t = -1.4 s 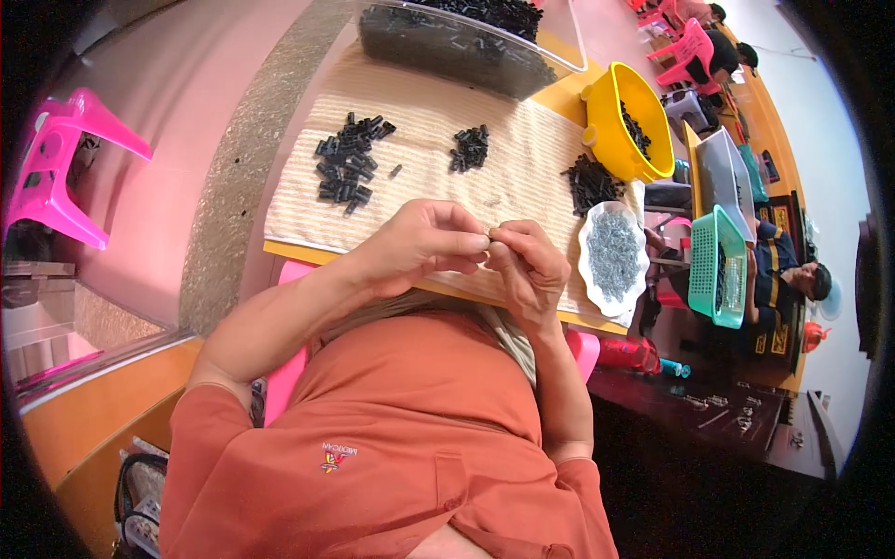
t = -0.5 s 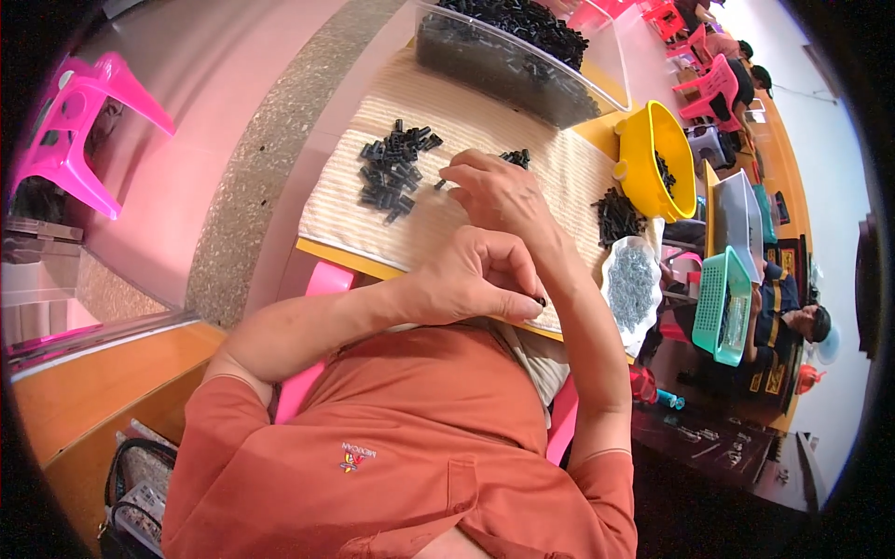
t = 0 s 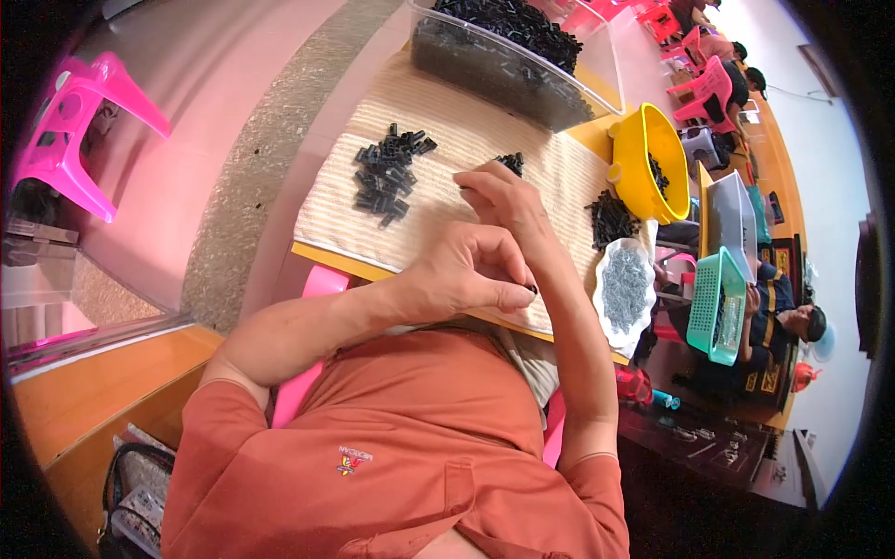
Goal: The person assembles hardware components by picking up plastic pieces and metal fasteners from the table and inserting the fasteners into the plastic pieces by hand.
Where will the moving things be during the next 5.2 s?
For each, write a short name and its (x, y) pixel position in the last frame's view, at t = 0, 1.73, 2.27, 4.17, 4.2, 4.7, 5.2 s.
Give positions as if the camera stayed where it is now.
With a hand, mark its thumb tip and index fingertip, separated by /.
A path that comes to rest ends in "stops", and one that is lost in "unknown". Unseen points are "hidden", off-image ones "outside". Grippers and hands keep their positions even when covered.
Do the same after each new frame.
small black plastic insert: (531, 289) (519, 272) (516, 276) hidden hidden hidden hidden
dark plastic sleeve: (461, 187) (531, 272) (525, 276) (607, 266) (617, 265) hidden hidden
left hand: (522, 303)/(518, 285) (515, 278)/(510, 265) (510, 283)/(504, 264) (512, 267)/(502, 264) (511, 267)/(501, 264) (506, 263)/(497, 260) (494, 223)/(484, 223)
right hand: (473, 199)/(463, 183) (523, 280)/(524, 271) (515, 284)/(514, 277) (592, 268)/(605, 258) (604, 264)/(618, 255) (689, 186)/(700, 182) (570, 231)/(577, 220)

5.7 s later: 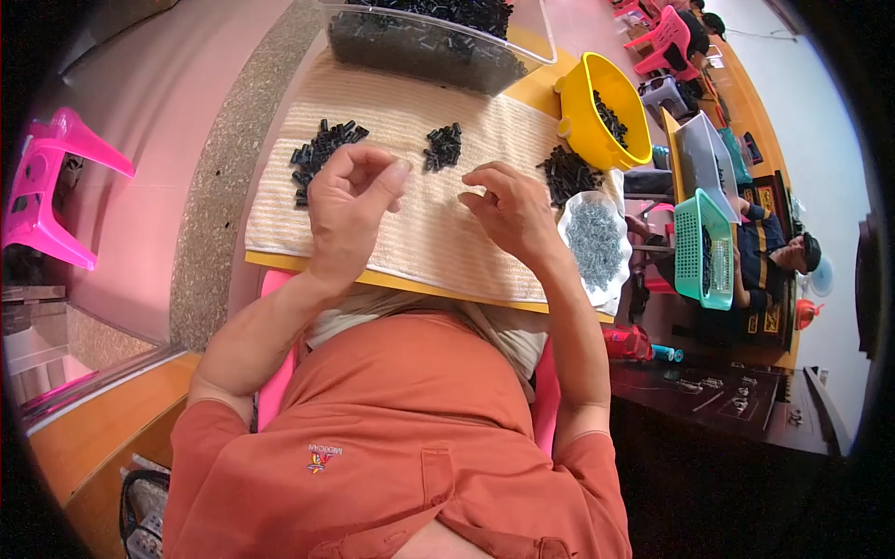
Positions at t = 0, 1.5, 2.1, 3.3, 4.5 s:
left hand: (405, 167)/(395, 165) (449, 223)/(443, 219) (466, 263)/(459, 258) (444, 208)/(441, 200) (446, 213)/(449, 199)
right hand: (468, 196)/(470, 181) (429, 174)/(426, 164) (357, 175)/(350, 161) (454, 207)/(449, 204) (473, 237)/(466, 228)

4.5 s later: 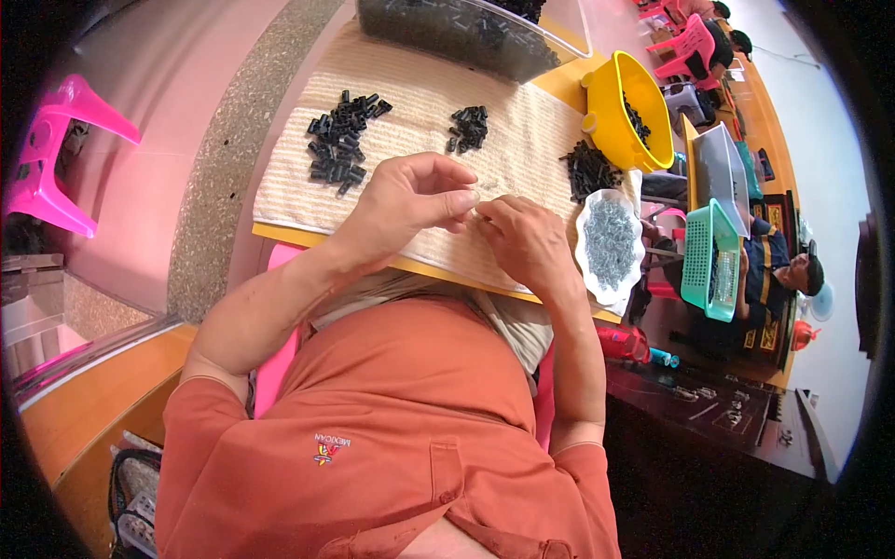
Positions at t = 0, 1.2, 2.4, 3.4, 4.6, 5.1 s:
left hand: (470, 198)/(474, 183) (483, 240)/(481, 228) (476, 228)/(480, 218) (476, 227)/(481, 223) (492, 265)/(500, 251) (490, 250)/(497, 238)
right hand: (491, 225)/(484, 214) (491, 242)/(494, 235) (602, 249)/(607, 239) (475, 163)/(473, 150) (477, 138)/(480, 124) (484, 138)/(486, 127)

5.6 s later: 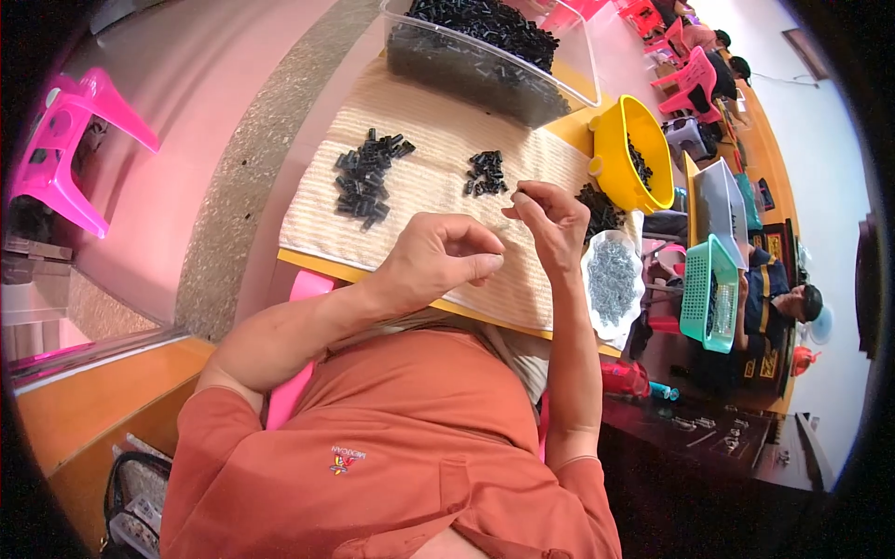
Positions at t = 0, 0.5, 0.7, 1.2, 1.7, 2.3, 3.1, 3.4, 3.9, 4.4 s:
black plastic piece: (516, 194) (530, 222) (524, 232) (512, 247) (504, 253) (495, 273) (498, 259) (496, 263) (491, 270) (537, 254)
left hand: (494, 262)/(498, 253) (492, 256)/(494, 247) (491, 254)/(494, 246) (490, 259)/(494, 248) (492, 261)/(496, 250) (489, 280)/(489, 258) (490, 270)/(483, 249) (487, 272)/(482, 250) (490, 278)/(487, 258) (493, 259)/(486, 257)
right hand: (519, 196)/(517, 189) (537, 226)/(525, 218) (536, 232)/(520, 228) (524, 241)/(508, 246) (517, 247)/(503, 255) (500, 265)/(496, 271) (497, 281)/(513, 257) (485, 274)/(506, 259) (485, 279)/(502, 264) (529, 261)/(549, 243)

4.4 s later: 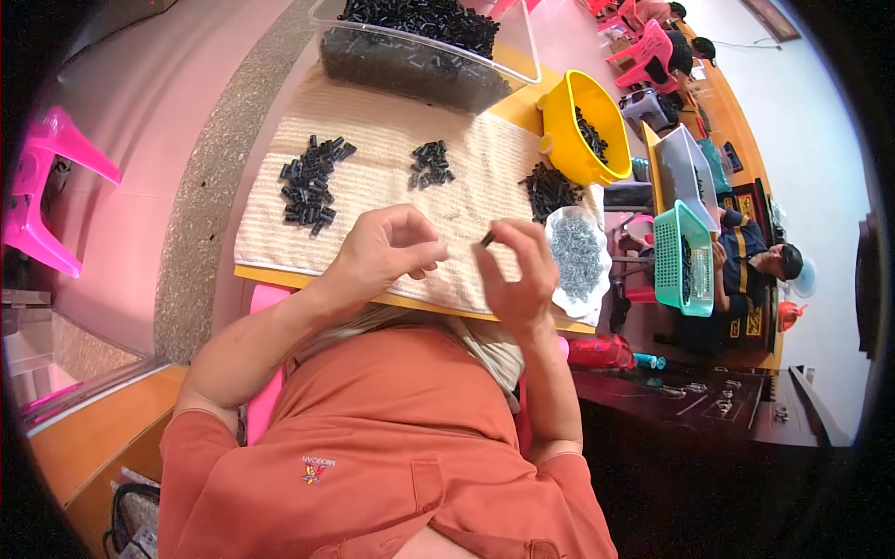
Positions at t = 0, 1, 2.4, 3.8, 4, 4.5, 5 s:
left hand: (442, 250)/(436, 249) (449, 265)/(441, 260) (418, 212)/(409, 212) (429, 230)/(432, 217) (428, 229)/(432, 218) stops
right hand: (481, 247)/(497, 226) (434, 179)/(437, 161) (420, 197)/(423, 187) (491, 235)/(498, 214) (497, 241)/(503, 221) (467, 218)/(457, 206) (477, 224)/(468, 213)

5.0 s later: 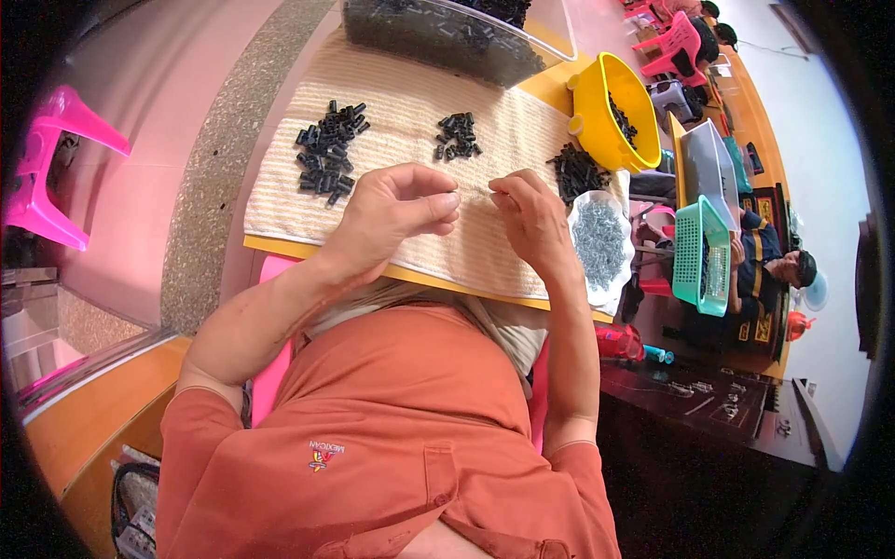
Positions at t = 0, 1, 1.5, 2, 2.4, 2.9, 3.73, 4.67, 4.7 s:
tiny dark fastener: hidden (482, 220) (469, 213) (467, 216) (467, 217) (468, 214) stops
left hand: (450, 199)/(452, 191) (452, 204)/(455, 194) (454, 204)/(454, 198) (450, 200)/(454, 194) (450, 203)/(457, 197) (455, 207)/(455, 204) (460, 216)/(457, 208) stops
right hand: (503, 202)/(495, 189) (482, 226)/(484, 214) (462, 226)/(473, 217) (461, 228)/(471, 219) (464, 224)/(475, 217) (462, 226)/(474, 216) (482, 214)/(478, 204) (500, 169)/(497, 159) (499, 172)/(497, 162)

